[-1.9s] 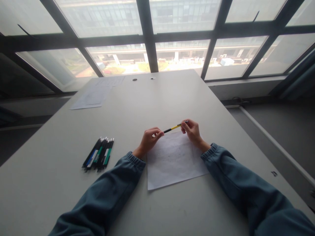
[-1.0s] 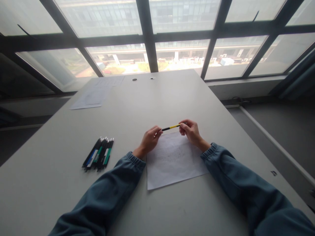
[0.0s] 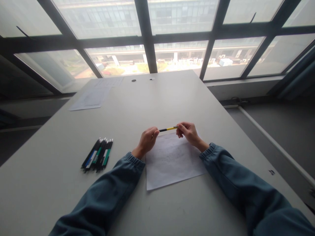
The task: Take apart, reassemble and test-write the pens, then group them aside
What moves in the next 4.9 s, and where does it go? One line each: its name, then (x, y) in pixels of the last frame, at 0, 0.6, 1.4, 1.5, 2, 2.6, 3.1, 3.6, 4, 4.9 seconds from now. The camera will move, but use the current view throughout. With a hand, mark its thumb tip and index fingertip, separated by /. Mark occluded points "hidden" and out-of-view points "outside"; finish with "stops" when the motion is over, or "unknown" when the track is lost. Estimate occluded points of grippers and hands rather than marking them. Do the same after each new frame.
left hand: (158, 130)/(154, 137) (158, 129)/(153, 138) (156, 129)/(160, 129) (161, 130)/(159, 125) (160, 129)/(160, 132) (161, 130)/(160, 129) (160, 129)/(159, 135) (160, 130)/(160, 126) stops

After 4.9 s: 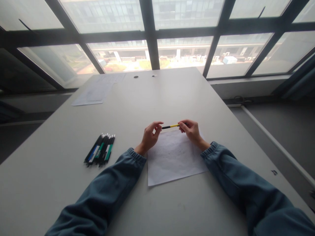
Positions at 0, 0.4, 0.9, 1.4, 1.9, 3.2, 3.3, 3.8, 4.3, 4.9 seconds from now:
yellow and black pen barrel: (174, 126) (174, 126) (178, 125) (179, 124) (179, 120) (174, 141) stops
thin pen refill: hidden hidden hidden hidden (159, 131) (159, 131) (159, 131) (159, 129) (168, 131) (173, 134)
small metal pen tip cone: (161, 128) (161, 129) (164, 129) (165, 129) hidden (159, 148) stops
left hand: (161, 127)/(163, 124) (161, 126)/(163, 125) (165, 129)/(166, 129) (166, 130)/(167, 129) (158, 124)/(159, 123) (152, 131)/(153, 129) (152, 131)/(153, 130) (153, 130)/(154, 131) (162, 132)/(163, 132) (161, 135)/(162, 136)
right hand: (180, 123)/(179, 125) (180, 123)/(179, 125) (184, 121)/(183, 117) (187, 120)/(187, 117) (188, 119)/(186, 120) (174, 132)/(174, 135) (175, 131)/(175, 134) (177, 126)/(176, 129) (174, 131)/(174, 134) (177, 133)/(177, 136)

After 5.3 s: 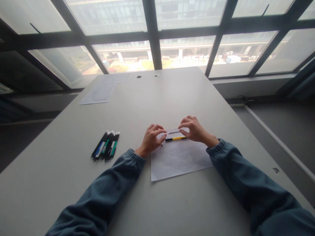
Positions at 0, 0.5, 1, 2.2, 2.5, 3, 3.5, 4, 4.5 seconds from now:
left hand: (165, 135)/(166, 134) (170, 140)/(169, 139) (161, 129)/(162, 129) (163, 135)/(162, 137) (164, 138)/(163, 139) (165, 139)/(163, 139) (165, 139)/(163, 140) (162, 133)/(161, 133) (163, 132)/(161, 133)
right hand: (180, 131)/(179, 131) (179, 138)/(181, 139) (186, 124)/(184, 125) (196, 118)/(193, 118) (194, 118)/(191, 118) (184, 128)/(183, 129) (184, 129)/(183, 131) (184, 128)/(184, 130) (182, 128)/(182, 131)

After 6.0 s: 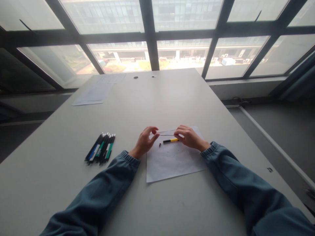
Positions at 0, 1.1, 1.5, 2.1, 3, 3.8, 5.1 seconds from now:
yellow and black pen barrel: (174, 140) (174, 140) (174, 140) (174, 140) (174, 140) (174, 140) (181, 125)
thin pen refill: (168, 136) (171, 128) (167, 131) (168, 131) (168, 134) (166, 132) (160, 126)
small metal pen tip cone: (160, 145) (158, 134) (158, 134) (159, 134) hidden hidden hidden
left hand: (160, 134)/(157, 132) (159, 135)/(158, 134) (160, 134)/(159, 133) (161, 135)/(160, 133) (163, 137)/(163, 136) (161, 133)/(161, 135) (155, 129)/(156, 131)
right hand: (176, 135)/(176, 139) (179, 129)/(178, 132) (177, 131)/(176, 134) (176, 132)/(176, 135) (175, 134)/(175, 137) (176, 131)/(173, 131) (180, 126)/(181, 126)

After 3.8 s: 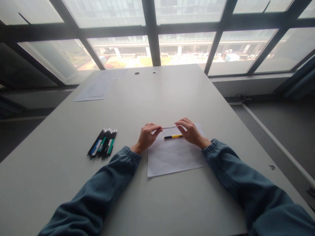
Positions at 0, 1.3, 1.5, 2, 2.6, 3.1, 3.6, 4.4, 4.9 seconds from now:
yellow and black pen barrel: (175, 136) (183, 122) (183, 122) (181, 124) (178, 127) (174, 129) stops
thin pen refill: (168, 128) (162, 122) (163, 123) (166, 126) (165, 128) hidden hidden hidden hidden
left hand: (162, 129)/(162, 131) (157, 125)/(157, 127) (158, 126)/(158, 128) (159, 128)/(160, 130) (161, 130)/(162, 132) (162, 131)/(162, 132) (164, 133)/(161, 130) (162, 130)/(162, 130) (162, 129)/(160, 135)
right hand: (178, 127)/(175, 127) (182, 122)/(183, 123) (182, 122)/(182, 123) (181, 125)/(181, 126) (178, 127)/(178, 128) (174, 130)/(174, 131) stops

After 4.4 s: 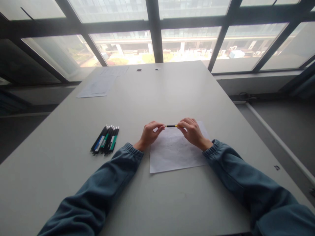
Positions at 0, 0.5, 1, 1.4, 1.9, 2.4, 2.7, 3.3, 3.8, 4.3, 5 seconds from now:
yellow and black pen barrel: (178, 126) (178, 126) (178, 126) (177, 127) (177, 128) (178, 129) (178, 129) (177, 129) (177, 130) (177, 130) (173, 120)
right hand: (178, 127)/(178, 128) (179, 127)/(178, 128) (178, 127)/(177, 128) (178, 128)/(177, 129) (178, 128)/(177, 130) (178, 129)/(177, 131) (178, 129)/(176, 132) (178, 130)/(176, 132) (177, 130)/(176, 133) (177, 129)/(174, 130) (183, 121)/(182, 123)

